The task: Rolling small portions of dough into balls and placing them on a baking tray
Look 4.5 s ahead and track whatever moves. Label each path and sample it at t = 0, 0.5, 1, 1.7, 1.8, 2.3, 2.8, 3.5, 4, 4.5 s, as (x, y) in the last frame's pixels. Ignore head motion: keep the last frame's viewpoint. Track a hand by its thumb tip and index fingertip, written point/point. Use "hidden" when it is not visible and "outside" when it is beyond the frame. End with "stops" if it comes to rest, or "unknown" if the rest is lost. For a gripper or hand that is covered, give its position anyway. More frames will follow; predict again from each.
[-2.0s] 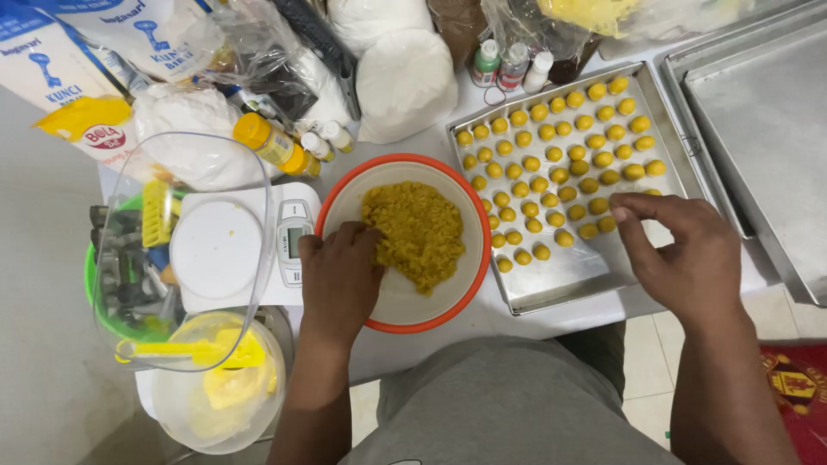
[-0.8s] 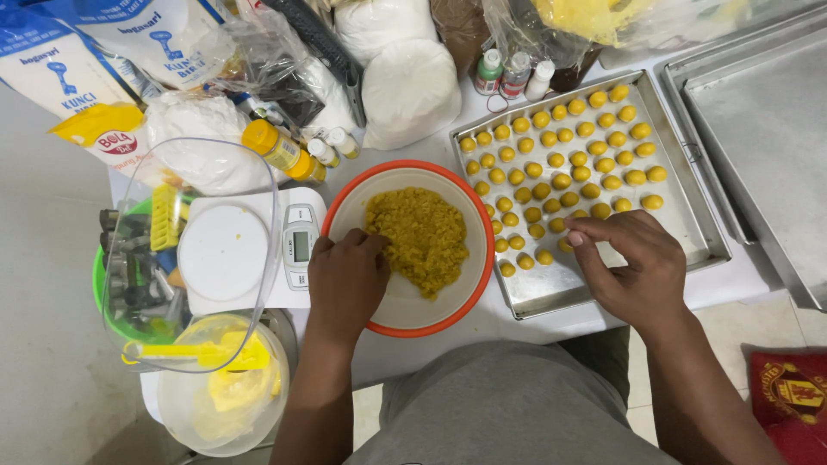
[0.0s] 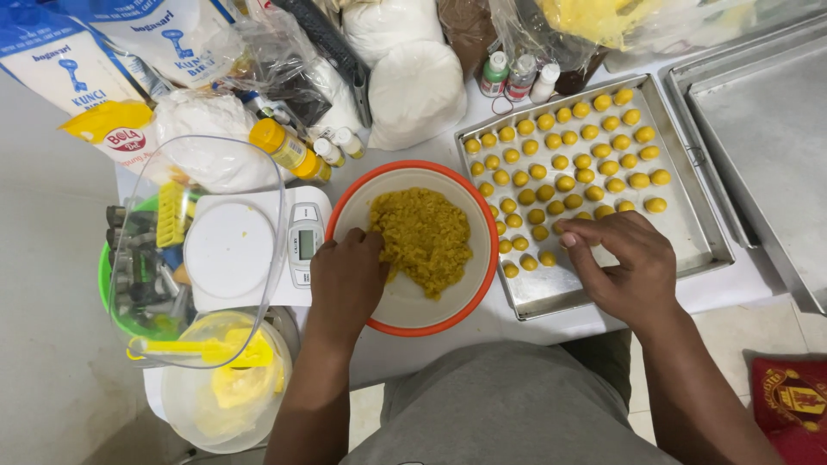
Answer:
small piece of yellow dough: hidden hidden hidden hidden hidden hidden hidden hidden (394, 268) (398, 243)
left hand: (384, 264)/(374, 252) (385, 264)/(386, 248) (387, 265)/(381, 261) (396, 261)/(390, 251) (395, 257)/(388, 257) (401, 259)/(389, 263) (396, 259)/(390, 254) (374, 271)/(382, 258) (386, 280)/(384, 262) (400, 253)/(384, 218)
right hand: (565, 234)/(563, 231) (563, 241)/(561, 234) (577, 245)/(576, 235) (569, 243)/(568, 236) (568, 243)/(566, 236) (568, 244)/(567, 235) (527, 276)/(517, 274) (410, 286)/(412, 278) (417, 283)/(413, 268) (408, 269)/(386, 221)

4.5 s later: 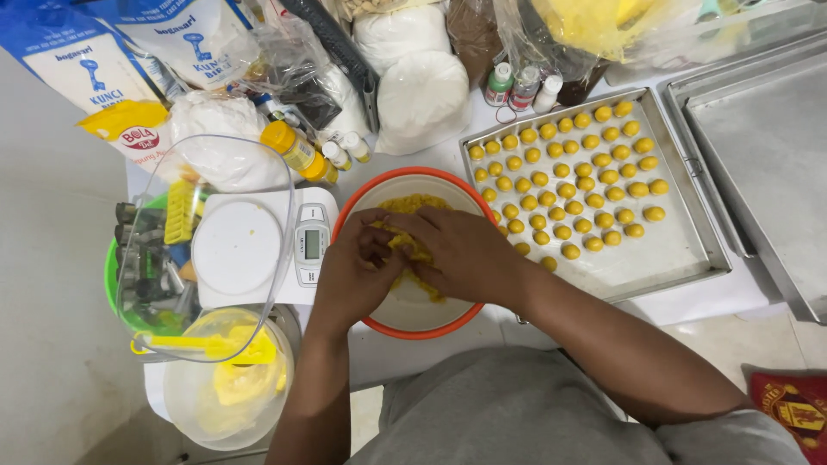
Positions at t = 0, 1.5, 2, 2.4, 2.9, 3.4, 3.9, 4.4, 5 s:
small piece of yellow dough: (403, 243) (394, 243) (399, 234) (406, 233) (399, 230) (393, 227) (394, 231) (406, 233) (415, 220)
left hand: (404, 252)/(390, 219) (403, 243)/(397, 238) (409, 239)/(394, 227) (388, 217)/(396, 191) (407, 219)/(421, 219) (407, 222)/(404, 217) (416, 223)/(406, 226) (395, 217)/(408, 236) (395, 244)/(402, 205)
right hand: (413, 268)/(391, 221) (419, 256)/(416, 233) (422, 243)/(415, 222) (400, 242)/(389, 214) (403, 235)/(389, 203) (396, 245)/(385, 198) (398, 249)/(385, 207) (397, 244)/(392, 213) (405, 229)/(401, 199)

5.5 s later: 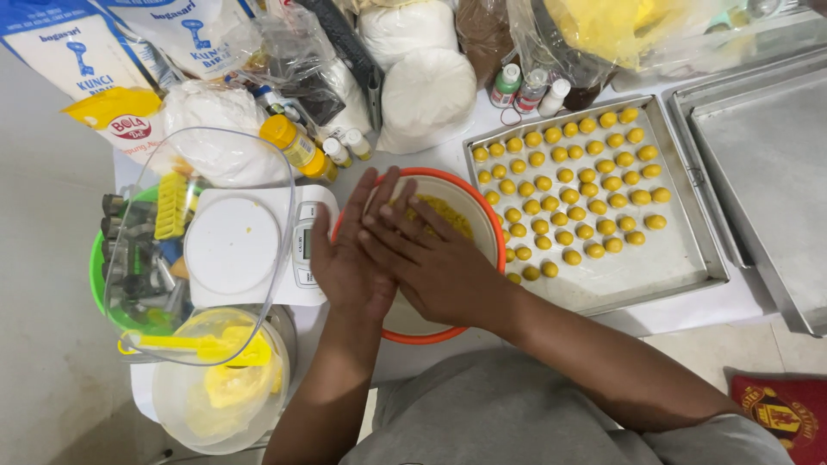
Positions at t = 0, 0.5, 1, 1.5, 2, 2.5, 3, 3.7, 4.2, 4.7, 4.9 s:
left hand: (321, 209)/(372, 171) (289, 217)/(333, 172) (295, 229)/(339, 189) (325, 222)/(371, 194) (341, 205)/(423, 226) (336, 209)/(419, 236) (337, 212)/(440, 248) (331, 210)/(441, 243) (326, 206)/(437, 230) (281, 223)/(358, 174) (284, 220)/(350, 170)
right hand: (390, 271)/(359, 238) (387, 332)/(356, 297) (378, 303)/(362, 247) (385, 355)/(344, 306) (394, 353)/(356, 302) (393, 352)/(354, 304) (396, 356)/(356, 308) (395, 354)/(355, 309) (394, 354)/(356, 309) (385, 302)/(364, 249) (381, 325)/(353, 273)

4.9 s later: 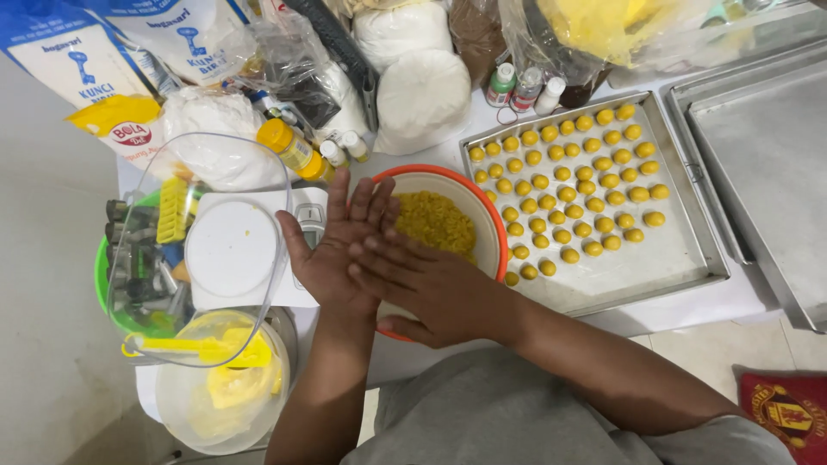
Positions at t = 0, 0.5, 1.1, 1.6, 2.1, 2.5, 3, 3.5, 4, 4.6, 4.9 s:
small piece of yellow dough: hidden hidden hidden hidden hidden (373, 262) (378, 240) (367, 260) hidden hidden hidden
left hand: (280, 221)/(344, 171) (300, 216)/(355, 177) (294, 222)/(340, 178) (302, 220)/(352, 179) (308, 216)/(357, 182) (306, 216)/(356, 181) (300, 218)/(350, 180) (308, 216)/(355, 182) (317, 214)/(373, 183) (304, 216)/(362, 182) (329, 214)/(393, 186)
right hand: (376, 324)/(348, 273) (384, 311)/(356, 274) (383, 281)/(366, 237) (374, 297)/(349, 252) (387, 319)/(356, 281) (390, 306)/(365, 265) (391, 283)/(375, 232) (387, 312)/(360, 269) (390, 316)/(362, 277) (390, 299)/(368, 254) (390, 301)/(365, 258)

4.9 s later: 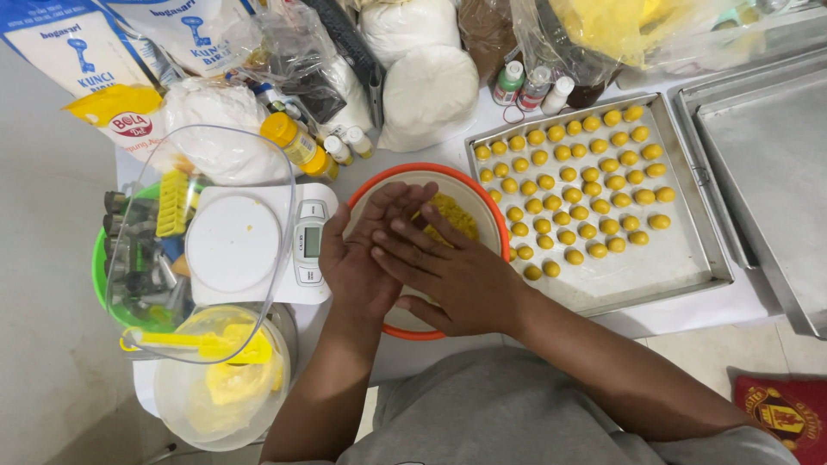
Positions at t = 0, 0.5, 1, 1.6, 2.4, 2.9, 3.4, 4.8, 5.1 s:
left hand: (335, 211)/(399, 185) (323, 211)/(389, 183) (318, 211)/(380, 181) (326, 209)/(388, 182) (310, 211)/(373, 179) (308, 213)/(370, 182) (309, 214)/(373, 180) (307, 213)/(366, 179) (306, 211)/(365, 178)
right hand: (395, 301)/(371, 256) (394, 308)/(370, 258) (395, 310)/(370, 266) (396, 313)/(371, 271) (395, 294)/(373, 246) (394, 307)/(371, 257) (393, 309)/(371, 260) (398, 284)/(380, 234) (397, 284)/(379, 232)

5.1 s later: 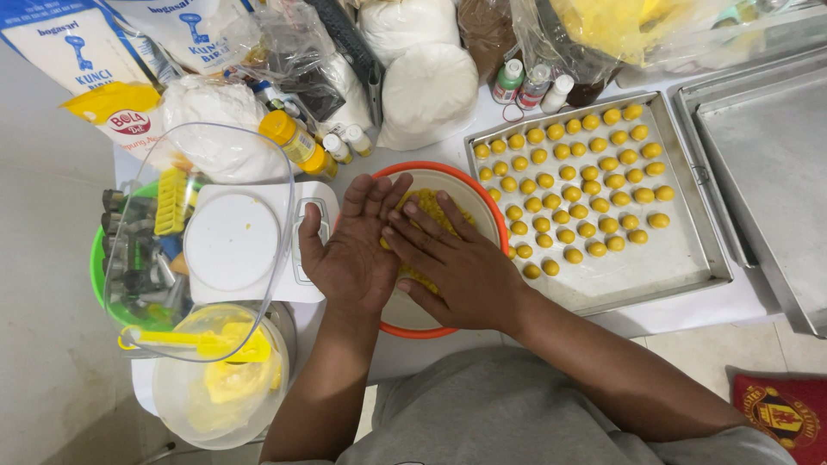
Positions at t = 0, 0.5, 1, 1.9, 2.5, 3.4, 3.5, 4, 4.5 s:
left hand: (306, 210)/(365, 177) (307, 210)/(367, 177) (308, 209)/(368, 177) (307, 210)/(369, 178) (317, 207)/(389, 183) (290, 208)/(358, 177) (306, 205)/(376, 178) (291, 212)/(357, 178) (290, 210)/(364, 170)
right hand: (397, 283)/(379, 231) (397, 283)/(380, 231) (397, 287)/(376, 238) (398, 305)/(370, 264) (395, 306)/(371, 259) (395, 297)/(373, 246) (392, 313)/(364, 264) (394, 311)/(367, 258) (396, 287)/(381, 230)

